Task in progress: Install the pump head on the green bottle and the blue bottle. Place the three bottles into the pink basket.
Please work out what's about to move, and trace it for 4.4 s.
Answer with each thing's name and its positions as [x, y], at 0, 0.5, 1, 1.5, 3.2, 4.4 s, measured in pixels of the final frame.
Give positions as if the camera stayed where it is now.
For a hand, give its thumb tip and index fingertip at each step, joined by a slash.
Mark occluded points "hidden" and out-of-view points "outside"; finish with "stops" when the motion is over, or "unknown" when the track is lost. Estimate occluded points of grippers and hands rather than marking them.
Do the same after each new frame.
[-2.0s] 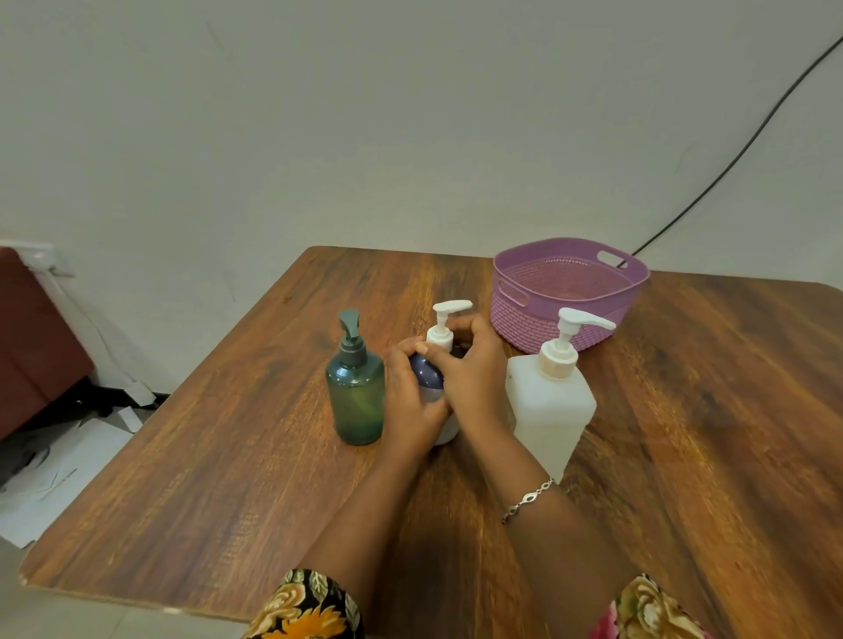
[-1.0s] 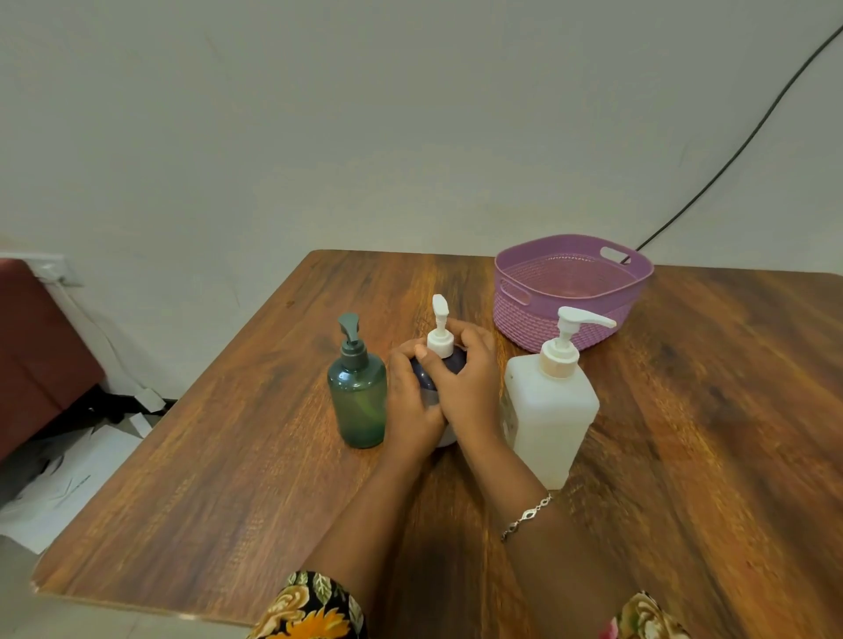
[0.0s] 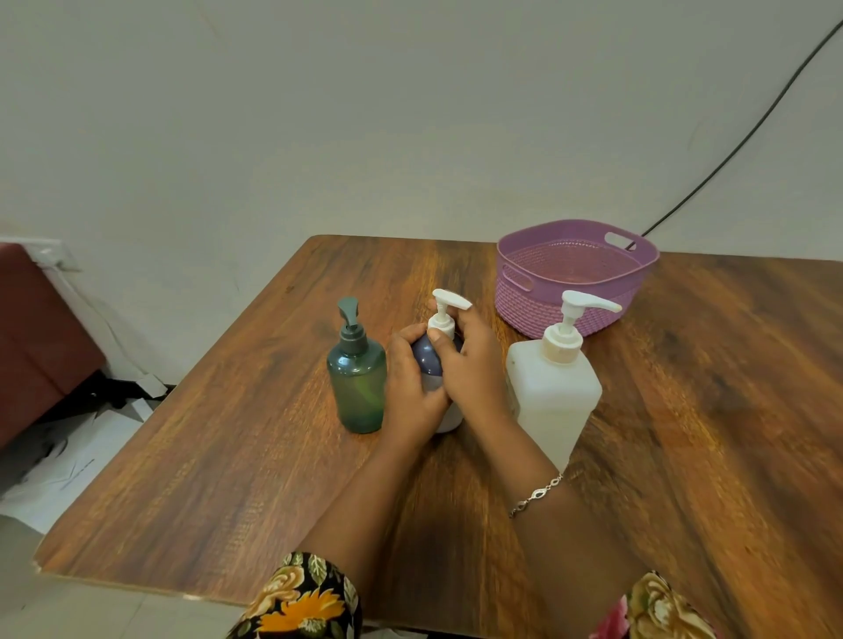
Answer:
square white pump bottle: [553, 394] [553, 394] [553, 394] [553, 394] [553, 394] [654, 290]
left hand: [463, 364]/[431, 329] [463, 365]/[431, 329] [464, 367]/[434, 333] [466, 369]/[432, 331] [498, 385]/[491, 353] [634, 236]/[634, 237]
right hand: [432, 324]/[440, 290] [431, 324]/[441, 287] [433, 324]/[429, 320] [424, 324]/[423, 307] [579, 387]/[615, 351] [618, 285]/[677, 230]

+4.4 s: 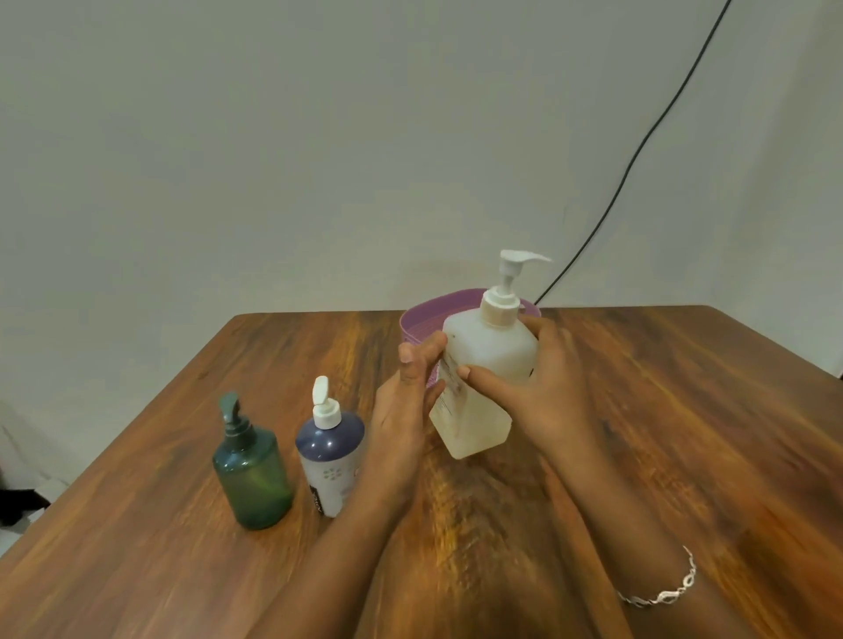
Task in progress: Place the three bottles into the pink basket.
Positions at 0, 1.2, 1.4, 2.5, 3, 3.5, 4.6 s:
blue bottle with white label: [333, 461] [333, 461] [333, 461] [333, 461] [333, 461] [333, 461] [468, 308]
white pump head: [324, 402] [324, 402] [324, 402] [324, 402] [324, 402] [324, 402] [471, 261]
square white pump bottle: [482, 369] [464, 285] [459, 301] [439, 331] [438, 322] stops
left hand: [420, 341]/[458, 327] [444, 267]/[458, 254] [437, 286]/[455, 271] [416, 319]/[419, 297] [419, 303]/[412, 283] [270, 352]/[288, 361] [428, 243]/[467, 257]
right hand: [456, 367]/[505, 314] [453, 294]/[482, 261] [443, 305]/[479, 280] [443, 337]/[454, 312] [467, 336]/[464, 313] [352, 437]/[343, 384] [472, 326]/[451, 272]

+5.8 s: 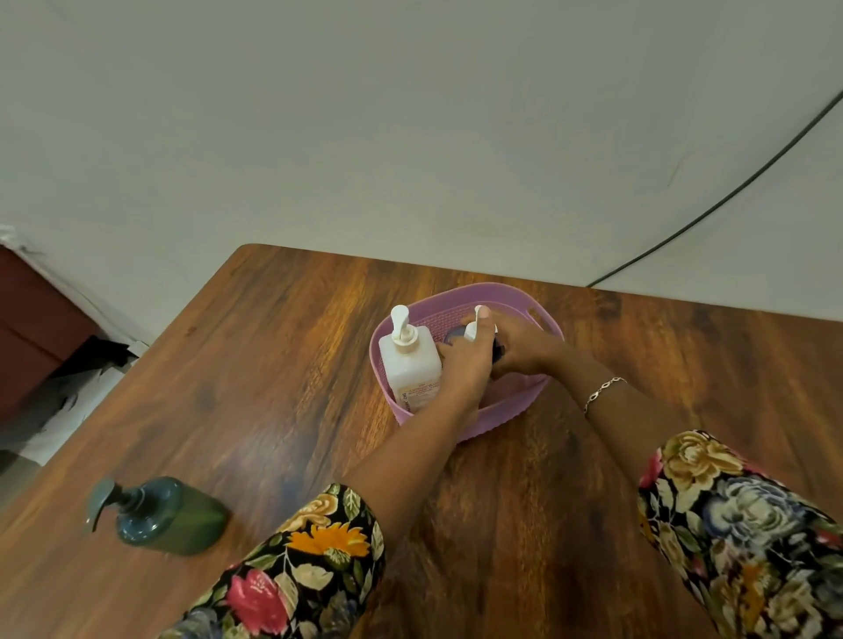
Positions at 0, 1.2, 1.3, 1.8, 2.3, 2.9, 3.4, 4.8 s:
blue bottle with white label: [474, 350] [461, 367] stops
green pump bottle: [169, 514] [169, 514] [169, 514] [169, 514] [158, 519] [230, 484] [413, 440] [509, 336]
left hand: [484, 307]/[474, 327] [375, 415]/[378, 390] [345, 427]/[351, 402] [32, 490]/[61, 449] [26, 526]/[132, 499] [96, 469]/[221, 458] [320, 395]/[413, 407] [511, 262]/[497, 306]
right hand: [483, 374]/[464, 323] [459, 372]/[461, 350] [421, 385]/[423, 365] [231, 481]/[220, 446] [139, 553]/[155, 472] [230, 506]/[231, 439] [408, 453]/[419, 372] [506, 348]/[506, 305]

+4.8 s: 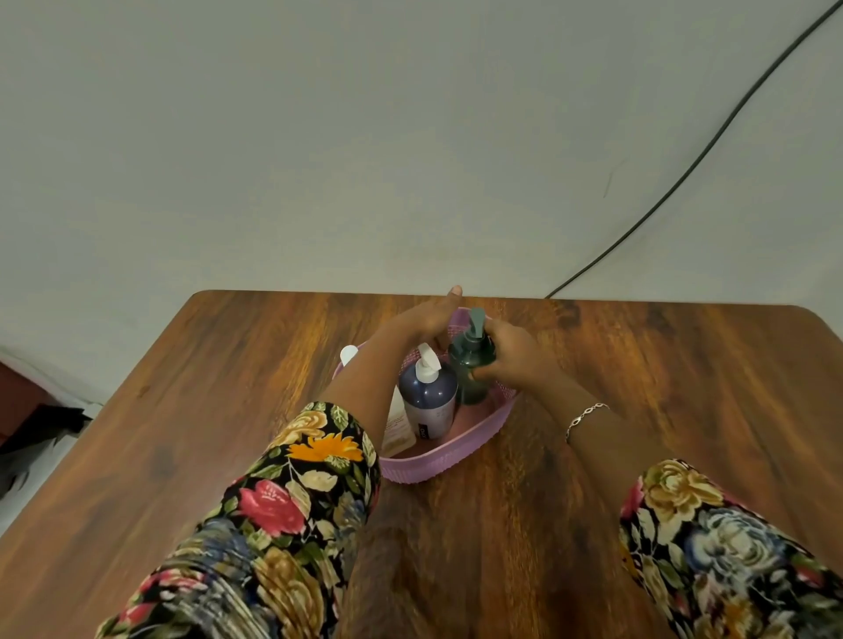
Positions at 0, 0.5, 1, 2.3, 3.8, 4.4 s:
pink plastic basket: [432, 406] [432, 406] [432, 406] [427, 405] [425, 328] [430, 320]
left hand: [462, 289]/[456, 331] [458, 301]/[452, 326] [456, 372]/[453, 356] [360, 440]/[347, 420] [344, 312]/[355, 302] [356, 309]/[362, 295]
right hand: [469, 374]/[465, 330] [466, 371]/[459, 337] [499, 385]/[503, 341] [527, 355]/[524, 339] [514, 325]/[510, 311] [506, 315]/[507, 301]

